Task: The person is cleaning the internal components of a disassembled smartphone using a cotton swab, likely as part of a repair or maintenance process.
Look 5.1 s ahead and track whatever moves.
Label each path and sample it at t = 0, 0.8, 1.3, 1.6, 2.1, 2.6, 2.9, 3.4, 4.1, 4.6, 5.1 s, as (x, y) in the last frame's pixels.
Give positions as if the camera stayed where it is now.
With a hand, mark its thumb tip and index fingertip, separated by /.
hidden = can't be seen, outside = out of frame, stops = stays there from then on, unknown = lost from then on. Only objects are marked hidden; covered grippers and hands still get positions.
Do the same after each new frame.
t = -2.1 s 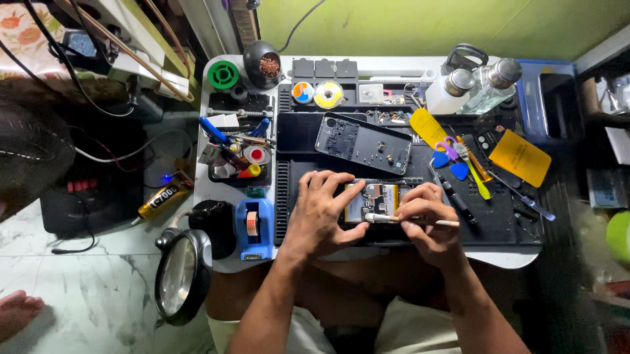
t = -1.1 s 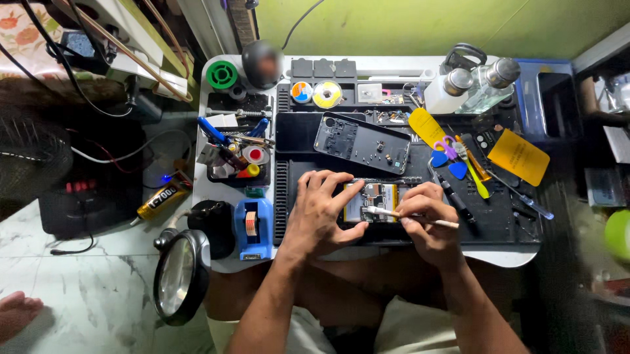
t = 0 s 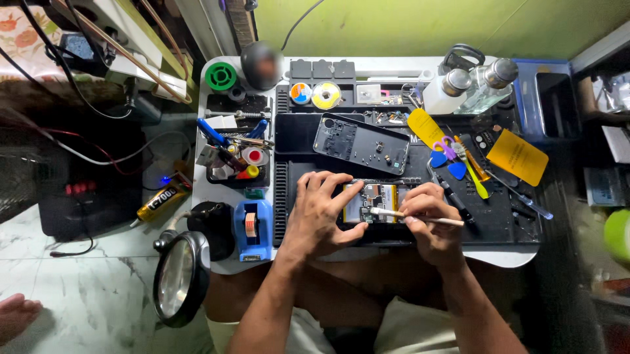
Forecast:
small wooden-handled brush: (416, 216) (412, 216) (412, 213) (409, 209) (409, 215) (438, 205) (440, 206) (438, 205) (435, 206) stops
phone circuit board: (372, 203) (372, 203) (372, 203) (372, 203) (372, 203) (364, 195) (360, 192) (371, 207) (368, 217) (369, 211) (371, 203)
left hand: (365, 226)/(361, 184) (366, 227)/(362, 185) (365, 227)/(361, 184) (365, 226)/(361, 185) (366, 228)/(363, 185) (358, 221)/(361, 178) (352, 205)/(358, 175) (369, 211)/(363, 219) (362, 231)/(376, 213) (368, 234)/(377, 205) (372, 227)/(373, 179)
right hand: (403, 215)/(403, 219) (402, 214)/(401, 215) (402, 212)/(401, 214) (401, 210)/(401, 210) (398, 212)/(397, 212) (430, 205)/(429, 205) (431, 204)/(429, 203) (431, 203)/(428, 202) (428, 202)/(425, 202) (426, 200)/(423, 202) (423, 204)/(424, 203)

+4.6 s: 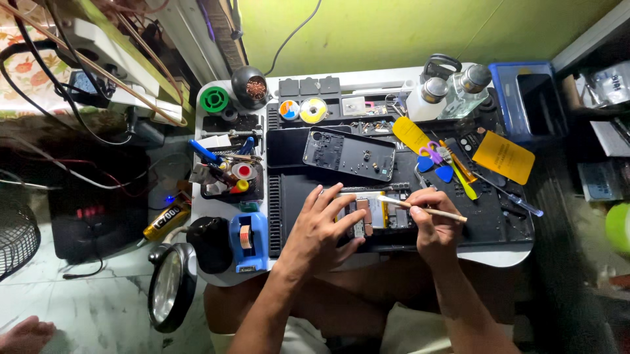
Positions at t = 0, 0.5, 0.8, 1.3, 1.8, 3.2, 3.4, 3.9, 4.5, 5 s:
small wooden-handled brush: (421, 208) (418, 209) (410, 212) (406, 210) (403, 212) (397, 205) (393, 206) (399, 204) stops
left hand: (360, 240)/(366, 210) (363, 232)/(359, 185) (362, 232)/(352, 187) stops
right hand: (414, 203)/(411, 205) (410, 206)/(411, 206) (401, 210)/(402, 212) (397, 210)/(396, 212) (393, 210)/(393, 212) (390, 204)/(389, 200) (385, 207)/(385, 203) (391, 202)/(392, 199) (395, 201)/(396, 199) (397, 201)/(397, 199)

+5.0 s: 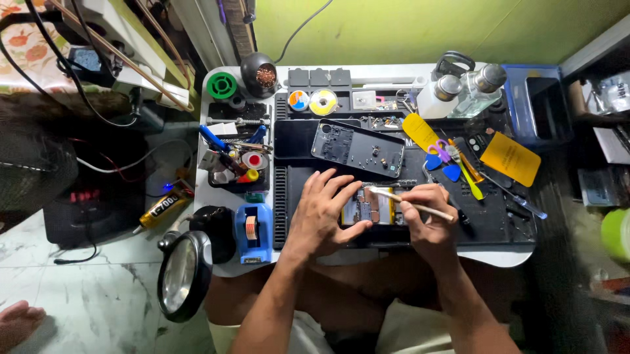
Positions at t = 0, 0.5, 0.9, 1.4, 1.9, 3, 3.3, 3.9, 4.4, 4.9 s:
small wooden-handled brush: (411, 203) (405, 210) (409, 214) (409, 213) (405, 215) (407, 216) (407, 213) (409, 213) (411, 212) (410, 219)
right hand: (406, 198)/(406, 197) (398, 206)/(396, 205) (403, 209)/(401, 211) (398, 214)/(398, 216) (398, 212)/(396, 213) (395, 216)/(395, 218) (398, 213)/(398, 214) (399, 215)/(398, 216) (403, 210)/(400, 212) (401, 217)/(401, 219)

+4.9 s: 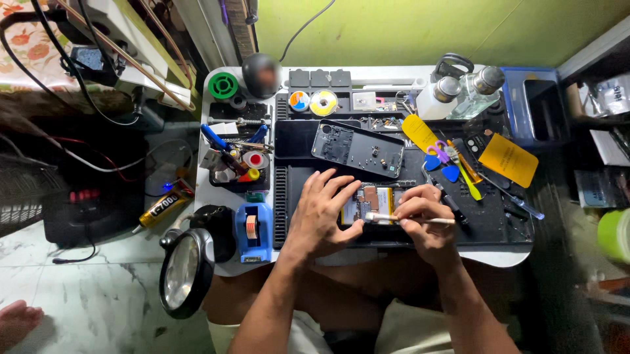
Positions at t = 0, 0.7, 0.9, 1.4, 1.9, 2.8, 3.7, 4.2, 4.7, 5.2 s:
small wooden-handled brush: (409, 218) (410, 209) (407, 208) (405, 204) (405, 203) (407, 202) (410, 208) stops
right hand: (401, 217)/(401, 219) (400, 209)/(400, 210) (397, 207)/(397, 208) (397, 202)/(399, 206) (399, 200)/(400, 204) (398, 198)/(400, 205) (401, 197)/(405, 211) (405, 197)/(406, 208) (404, 198)/(406, 213) (405, 196)/(406, 208)

